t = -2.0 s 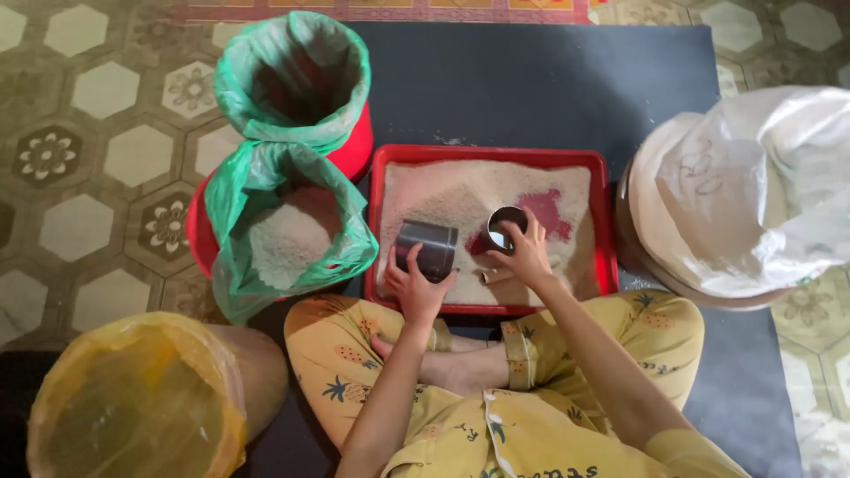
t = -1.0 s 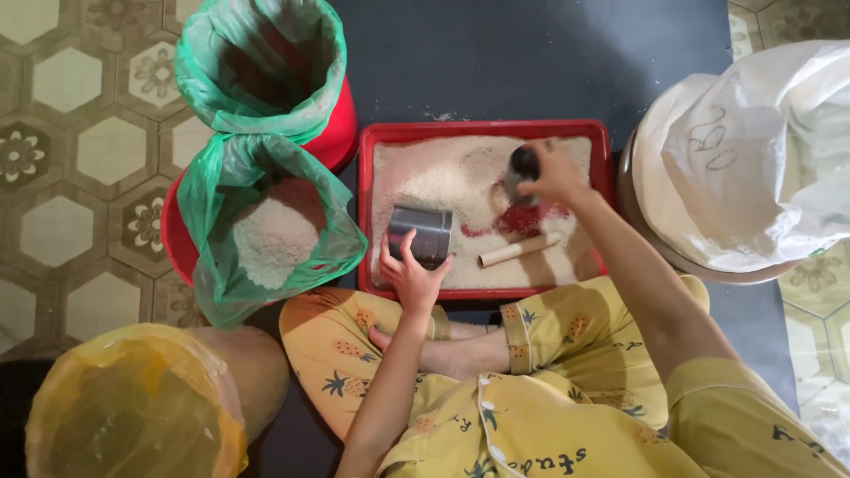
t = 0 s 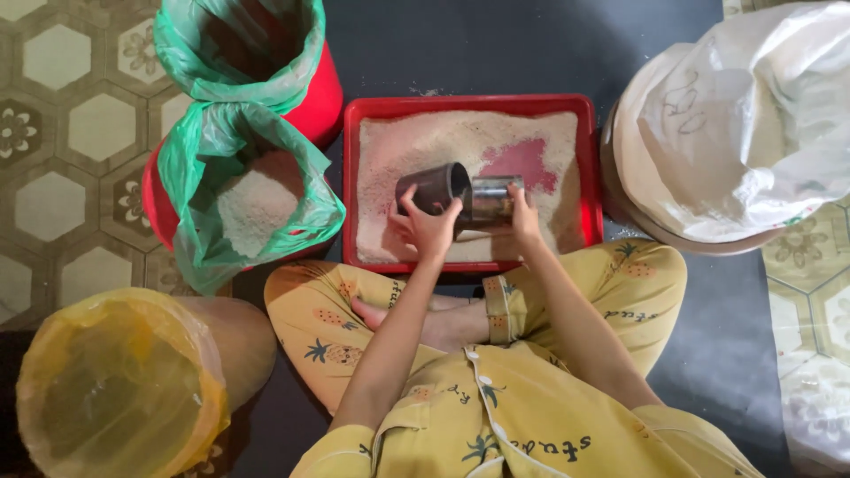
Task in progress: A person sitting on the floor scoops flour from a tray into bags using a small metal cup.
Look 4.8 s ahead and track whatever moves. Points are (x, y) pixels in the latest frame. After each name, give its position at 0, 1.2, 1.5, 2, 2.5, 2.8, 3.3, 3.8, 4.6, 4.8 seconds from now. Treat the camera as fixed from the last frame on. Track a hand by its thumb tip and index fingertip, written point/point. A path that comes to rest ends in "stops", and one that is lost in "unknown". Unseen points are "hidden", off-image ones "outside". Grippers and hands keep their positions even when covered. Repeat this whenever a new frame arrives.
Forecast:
large dark metal cup: (433, 191) (450, 150) (453, 143) (403, 208) (399, 213) (390, 214) (431, 213) (406, 189) (440, 143) (443, 138)
small shiny metal cup: (495, 199) (479, 196) (479, 196) (479, 196) (476, 195) (511, 187) (509, 210) (515, 164) (467, 188) (467, 188)
pale wooden leveling tube: (486, 232) (486, 232) (486, 232) (563, 193) (548, 183) (548, 183) (548, 183) (548, 183) (548, 183) (552, 167)
left hand: (461, 199)/(416, 185) (467, 195)/(471, 153) (466, 188)/(472, 151) (433, 229)/(394, 197) (431, 231)/(392, 202) (424, 232)/(383, 206) (468, 231)/(422, 208) (397, 190)/(367, 200) (459, 186)/(447, 145) (464, 182)/(469, 151)
right hand: (506, 184)/(512, 186) (504, 225)/(504, 211) (509, 223)/(510, 216) (558, 214)/(570, 196) (462, 232)/(467, 183) (518, 205)/(512, 205) (493, 233)/(501, 231) (507, 176)/(514, 177) (543, 191)/(555, 177) (535, 197)/(554, 181)

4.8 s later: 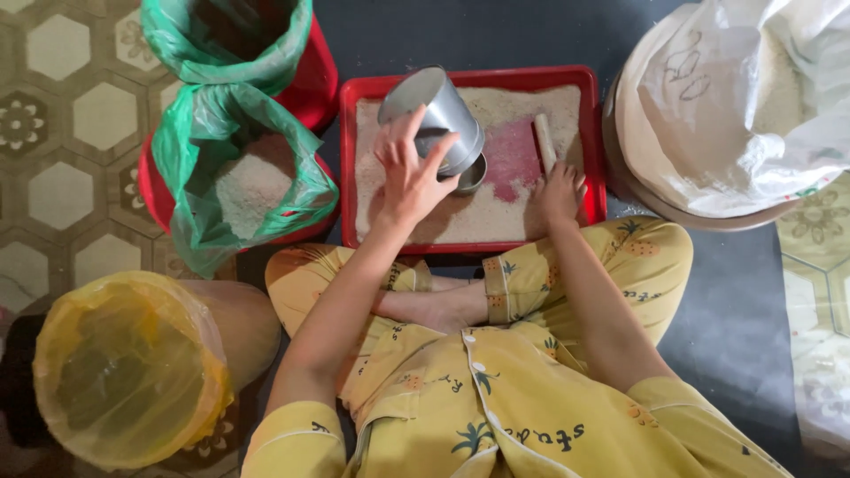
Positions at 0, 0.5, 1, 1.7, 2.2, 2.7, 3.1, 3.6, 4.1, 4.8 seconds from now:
large dark metal cup: (433, 119) (391, 190) (395, 207) (395, 204) (396, 200) (398, 202) (398, 203) (397, 207) (397, 198) (389, 183)
small shiny metal cup: (466, 173) (466, 173) (466, 173) (467, 168) (276, 126) (240, 76) (226, 65) (500, 90) (472, 144) (540, 161)
pale wooden leveling tube: (546, 147) (499, 140) (455, 180) (475, 214) stops
left hand: (458, 165)/(459, 132) (424, 206)/(375, 188) (430, 224)/(387, 198) (432, 223)/(386, 196) (429, 219)/(389, 194) (431, 219)/(388, 193) (432, 220)/(391, 193) (430, 224)/(388, 198) (437, 211)/(387, 190) (424, 201)/(380, 174)
right hand: (538, 180)/(557, 164) (514, 176)/(522, 164) (493, 184)/(487, 168) (461, 191)/(480, 183) (314, 166)/(296, 110) (251, 114)/(179, 113) (246, 96)/(182, 111) (487, 92)/(521, 78) (474, 149)/(491, 156) (554, 157)/(564, 165)

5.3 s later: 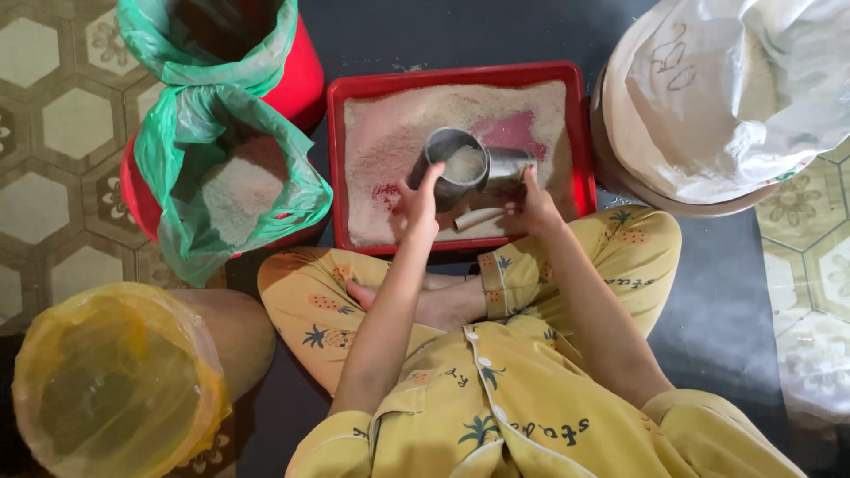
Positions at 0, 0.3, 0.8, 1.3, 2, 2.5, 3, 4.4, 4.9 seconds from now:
large dark metal cup: (450, 165) (424, 142) (416, 126) (455, 118) (389, 196) stops
small shiny metal cup: (509, 171) (533, 134) (461, 167) (469, 172) (469, 172) (469, 172) (463, 168) (243, 65) (415, 63)
pale wooden leveling tube: (487, 214) (487, 214) (487, 214) (487, 214) (475, 139) (488, 202) (483, 214) stops
left hand: (444, 161)/(412, 168) (417, 132)/(385, 146) (445, 148)/(396, 102) (464, 171)/(485, 132) (424, 213)/(381, 184) stops
right hand: (529, 162)/(516, 186) (519, 150)/(537, 148) (468, 192)/(481, 166) (499, 203)/(499, 194) (498, 157)/(497, 138) (515, 201)/(507, 189) (442, 191)/(470, 138) (233, 116)/(175, 144) (405, 95)/(414, 55)

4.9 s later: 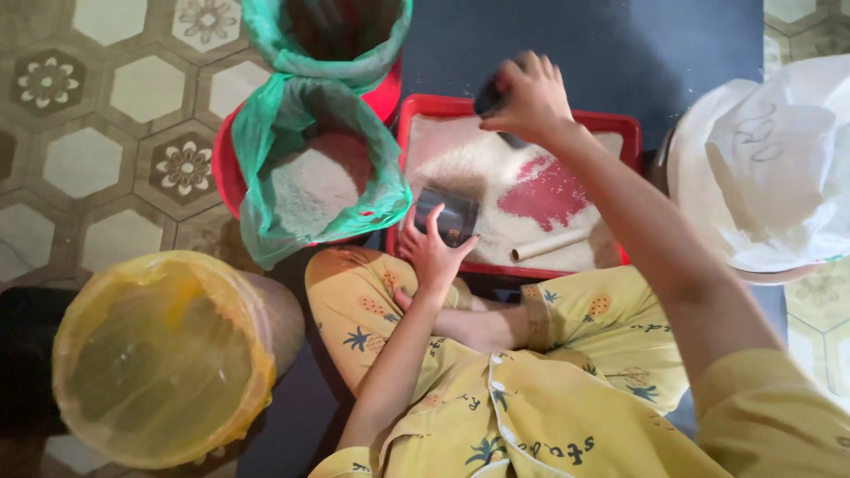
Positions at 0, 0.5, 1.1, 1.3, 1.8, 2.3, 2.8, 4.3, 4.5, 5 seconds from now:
large dark metal cup: (446, 216) (444, 218) (445, 215) (444, 213) (448, 216) (448, 211) (495, 192) (471, 147) (490, 153) (514, 137)
small shiny metal cup: (497, 96) (515, 179) (467, 121) (431, 132) (498, 135) (594, 182) (558, 205) (512, 178) (521, 189) (521, 189)
left hand: (476, 239)/(441, 207) (476, 242)/(440, 206) (475, 240)/(439, 205) (475, 241)/(438, 205) (477, 242)/(442, 206) (477, 237)/(443, 202) (498, 197)/(459, 188) (494, 166)/(441, 144) (517, 187)/(486, 145) (516, 187)/(541, 158)
right hand: (485, 123)/(503, 88) (505, 190)/(524, 189) (458, 141)/(467, 127) (431, 157)/(437, 145) (493, 155)/(503, 143) (606, 186)/(601, 193) (577, 206)/(557, 214) (496, 201)/(504, 194) (517, 215)/(529, 188) (530, 248)/(534, 240)

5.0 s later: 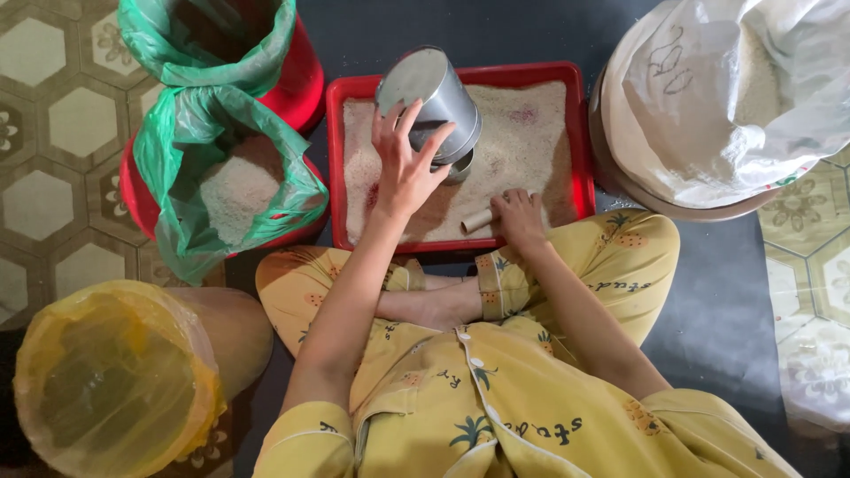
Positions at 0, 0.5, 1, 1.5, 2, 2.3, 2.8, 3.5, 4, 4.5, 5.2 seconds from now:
large dark metal cup: (430, 106) (386, 187) (376, 195) (379, 196) (384, 194) (386, 198) (389, 199) (385, 200) (424, 175) (394, 163) (410, 143)
small shiny metal cup: (458, 166) (458, 166) (458, 166) (446, 151) (444, 147) (307, 111) (176, 88) (496, 118) (489, 174) (520, 153) (478, 125)
pale wooden leveling tube: (491, 215) (446, 122) (470, 186) (476, 206) stops
left hand: (449, 158)/(457, 124) (415, 212)/(393, 185) (414, 215)/(372, 193) (412, 218)/(375, 192) (416, 214)/(377, 191) (418, 218)/(381, 195) (416, 217)/(381, 195) (416, 222)/(380, 198) (452, 182)/(411, 166) (424, 183)/(390, 156) (401, 136)/(370, 144)
right hand: (493, 216)/(495, 207) (459, 135)/(455, 115) (482, 194)/(472, 178) (434, 180)/(464, 123) (433, 157)/(472, 112) (328, 152)/(329, 52) (193, 134)/(157, 134) (494, 116)/(520, 105) (499, 163)/(500, 187) (529, 149)/(535, 167) (469, 146)/(488, 145)

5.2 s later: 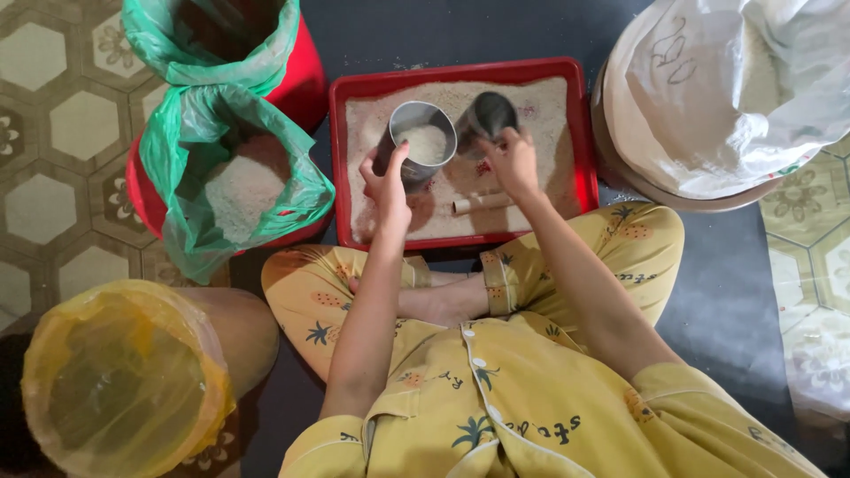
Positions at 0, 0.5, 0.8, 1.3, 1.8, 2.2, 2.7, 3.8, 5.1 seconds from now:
large dark metal cup: (417, 142) (404, 119) (434, 122) (382, 162) (380, 194) (399, 188) (398, 192) (400, 190) (409, 188)
small shiny metal cup: (486, 123) (450, 172) (450, 172) (450, 172) (450, 172) (450, 172) (449, 173) (273, 127) (369, 88)
pale wooden leveling tube: (489, 202) (489, 202) (488, 202) (481, 157) (428, 158) (458, 178) (477, 210) stops
left hand: (408, 135)/(377, 144) (438, 149)/(390, 108) (455, 166)/(455, 124) (409, 172)/(354, 150) (417, 207)/(374, 187) (434, 204)/(394, 182) (437, 211)/(393, 189) (433, 209)/(396, 185) (440, 212)/(405, 185)
right hand: (475, 144)/(493, 143) (484, 196)/(491, 167) (503, 205)/(499, 195) (498, 167)/(500, 152) (454, 157)/(444, 148) (491, 174)/(472, 162) (444, 209)/(459, 149) (316, 160)/(316, 103) (402, 118)/(392, 58)

